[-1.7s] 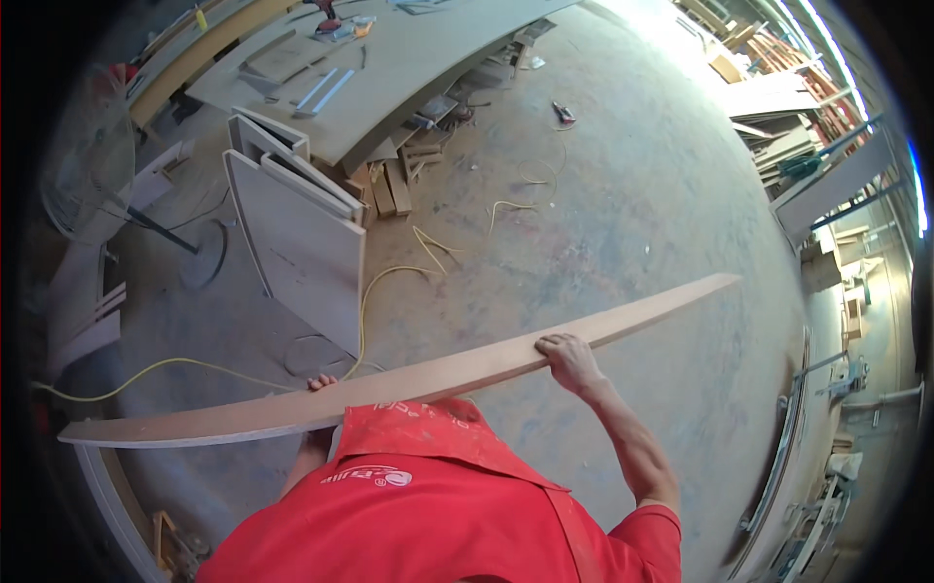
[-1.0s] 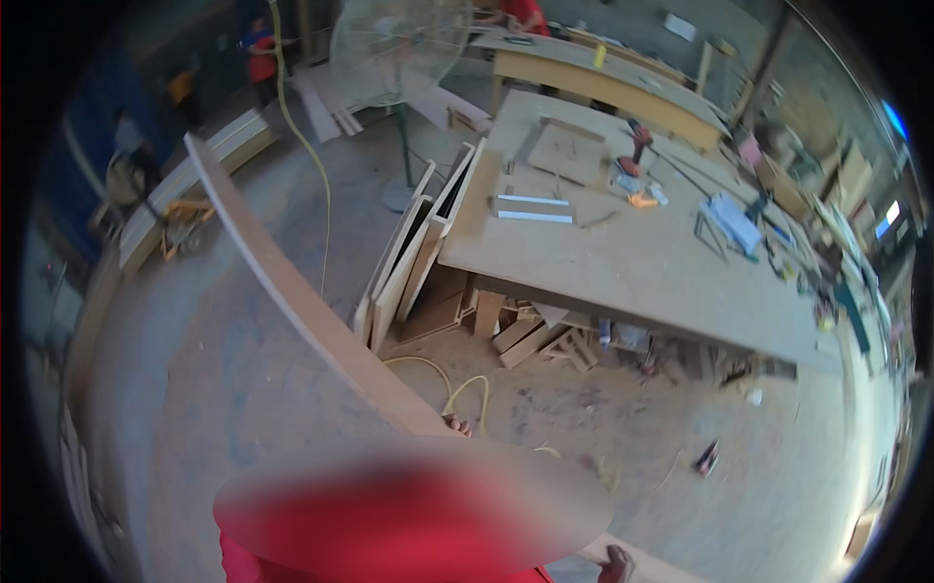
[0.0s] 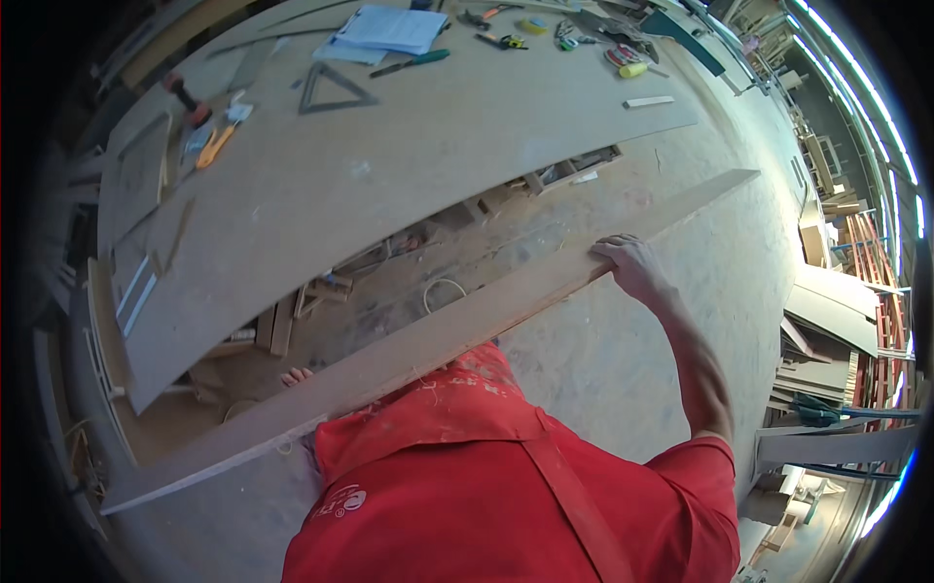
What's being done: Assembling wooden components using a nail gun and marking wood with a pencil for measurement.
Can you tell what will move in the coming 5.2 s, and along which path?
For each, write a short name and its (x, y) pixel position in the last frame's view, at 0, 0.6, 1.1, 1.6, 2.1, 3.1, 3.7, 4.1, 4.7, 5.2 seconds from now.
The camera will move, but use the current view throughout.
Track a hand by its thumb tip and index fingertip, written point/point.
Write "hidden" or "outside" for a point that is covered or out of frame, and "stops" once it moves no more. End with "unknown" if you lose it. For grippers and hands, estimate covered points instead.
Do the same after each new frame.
long wooden plank: (438, 338) (446, 266) (526, 196) (568, 153) (576, 141) (631, 136) (635, 142) (605, 123) (577, 142) (531, 130)
left hand: (304, 367)/(296, 359) (432, 268)/(419, 254) (456, 237)/(445, 216) (472, 201)/(452, 184) (466, 175)/(458, 154) (613, 132)/(609, 120) (620, 130)/(617, 123) (629, 137)/(623, 131) (617, 134)/(612, 128) (598, 109)/(595, 104)
right hand: (613, 266)/(595, 251) (637, 161)/(628, 153) (644, 147)/(640, 142) (645, 134)/(641, 129) (636, 123)/(635, 117) (636, 63)/(637, 64) (645, 57)/(643, 57) (652, 81)/(646, 74) (668, 63)/(668, 60) (678, 67)/(678, 65)

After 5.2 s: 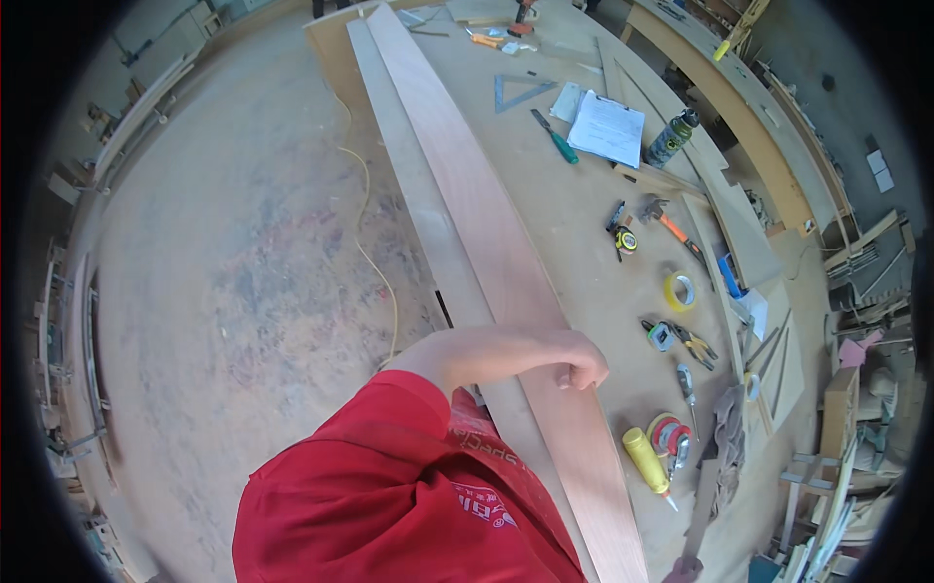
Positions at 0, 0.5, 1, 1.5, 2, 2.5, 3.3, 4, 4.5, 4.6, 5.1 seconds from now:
long wooden plank: (504, 270) (517, 282) (498, 304) (444, 347) (460, 364) (444, 293) (469, 196) (427, 115) stops
short flat plywood strip: (702, 510) (663, 541) (635, 527) (633, 474) (652, 490) (643, 471) (467, 287) (275, 177) (296, 103) (282, 104) (294, 81)
left hand: (559, 382)/(573, 388) (561, 379)/(577, 382) (548, 375)/(564, 380) (476, 421)/(494, 414) (522, 377)/(540, 388) (512, 382)/(537, 383) (488, 344)/(510, 322) (290, 158)/(304, 163) (315, 83)/(319, 80) (317, 75)/(324, 79) (320, 58)/(329, 64)
right hand: (681, 560)/(685, 561) outside (611, 575)/(623, 574) (624, 531)/(637, 528) (633, 552)/(652, 550) (631, 530)/(647, 524) (514, 344)/(529, 317) (344, 153)/(346, 164) (337, 90)/(340, 97) (334, 81)/(336, 88) (353, 76)/(341, 85)

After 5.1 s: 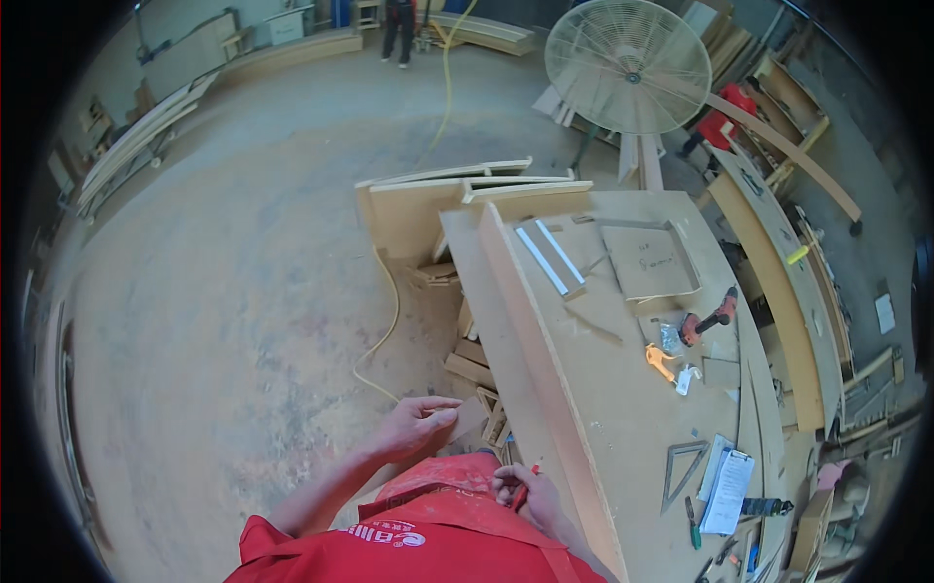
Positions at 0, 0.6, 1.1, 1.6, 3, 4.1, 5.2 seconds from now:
short flat plywood strip: (409, 455) (408, 359) (443, 264) (447, 227) (461, 224) stops
red pencil: (522, 491) (579, 364) (564, 276) (514, 234) (514, 222) stops
left hand: (455, 414)/(461, 409) (461, 320)/(465, 319) (479, 243)/(480, 251) (478, 219)/(479, 229) stops
right hand: (516, 461)/(495, 473) (577, 344)/(566, 331) (545, 275)/(549, 266) (496, 233)/(499, 230) (504, 229)/(502, 215) stops

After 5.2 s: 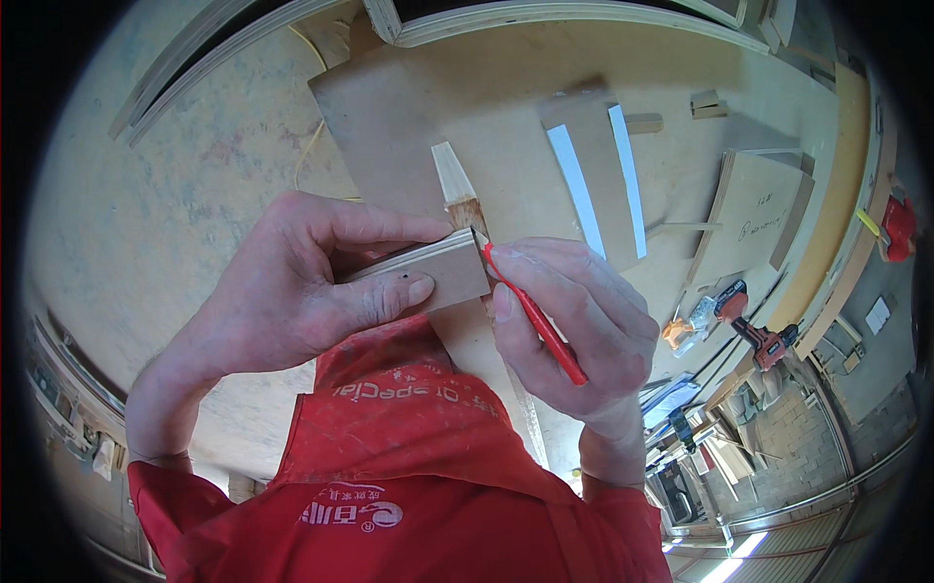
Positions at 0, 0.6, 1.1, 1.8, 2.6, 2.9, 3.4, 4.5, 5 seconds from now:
short flat plywood strip: (372, 289) (376, 274) (378, 267) (377, 259) (411, 364) (432, 420) (435, 410) (487, 460) (495, 465)
red pencil: (536, 316) (531, 304) (546, 308) (522, 303) (534, 373) (543, 410) (545, 403) (550, 456) (551, 459)
left hand: (427, 291)/(439, 234) (422, 280)/(437, 230) (425, 275)/(440, 225) (423, 269)/(437, 220) (462, 347)/(466, 302) (490, 393)/(490, 350) (485, 390)/(487, 351) (515, 446)/(516, 422) (523, 454)/(522, 429)
right hand: (504, 286)/(505, 255) (502, 275)/(499, 245) (509, 282)/(516, 248) (493, 275)/(495, 241) (517, 352)/(518, 338) (525, 391)/(529, 384) (531, 388)/(532, 382) (543, 448)/(545, 447) (545, 451)/(547, 451)

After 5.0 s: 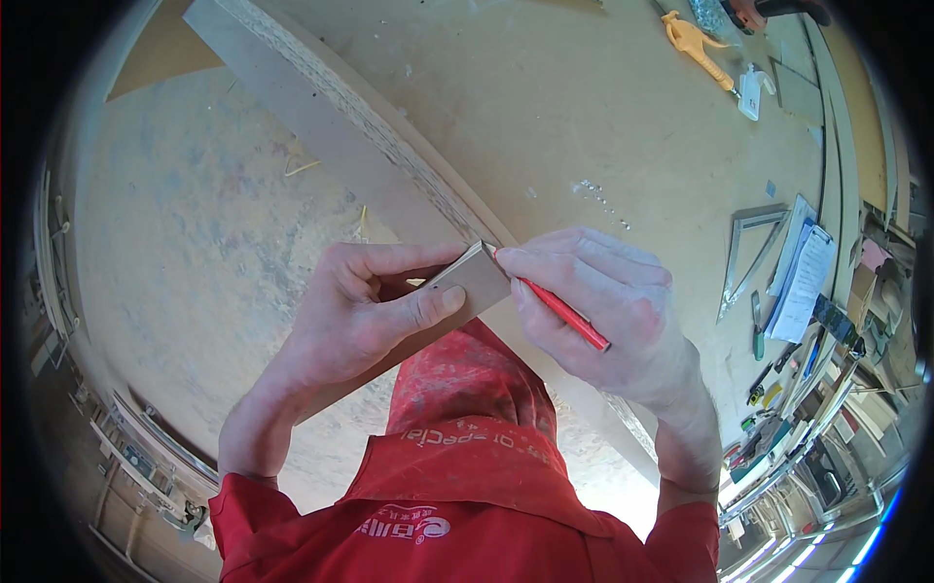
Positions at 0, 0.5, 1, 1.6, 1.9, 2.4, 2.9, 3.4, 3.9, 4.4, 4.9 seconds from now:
short flat plywood strip: (406, 343) (448, 379) (559, 458) (577, 465) (594, 474) (627, 497) (631, 495) (639, 500) (651, 508) (656, 509) (660, 510)
red pencil: (553, 302) (585, 354) (642, 434) (651, 441) (661, 453) (679, 478) (680, 477) (683, 485) (688, 495) stops
left hand: (461, 294)/(468, 253) (504, 337)/(505, 295) (594, 429)/(591, 395) (609, 439)/(604, 406) (622, 452)/(620, 424) (651, 477)/(650, 458) (652, 479)/(651, 459) (661, 486)/(658, 468) (667, 494)/(667, 480) (671, 497)/(670, 482) (673, 500)/(672, 487)
right hand: (530, 287)/(511, 260) (565, 341)/(556, 318) (630, 429)/(631, 420) (641, 433)/(642, 430) (651, 447)/(652, 443) (671, 473)/(673, 472) (673, 472)/(674, 472) (677, 480)/(678, 480) (683, 493)/(685, 492) stops

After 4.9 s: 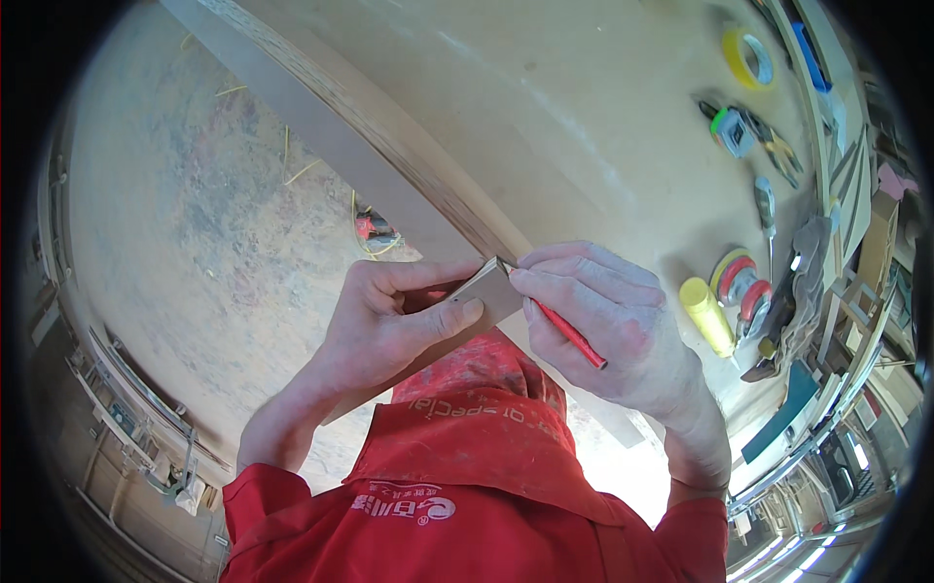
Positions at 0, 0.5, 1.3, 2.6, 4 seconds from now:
short flat plywood strip: (430, 347) (550, 437) (548, 423) (571, 447) (588, 454)
red pencil: (563, 325) (641, 419) (636, 410) (674, 439) (665, 440)
left hand: (477, 308)/(485, 269) (584, 409)/(583, 374) (579, 401)/(577, 362) (604, 425)/(597, 388) (617, 433)/(616, 404)
right hand: (540, 309)/(524, 279) (627, 411)/(627, 401) (624, 399)/(623, 391) (663, 437)/(662, 429) (653, 433)/(653, 430)

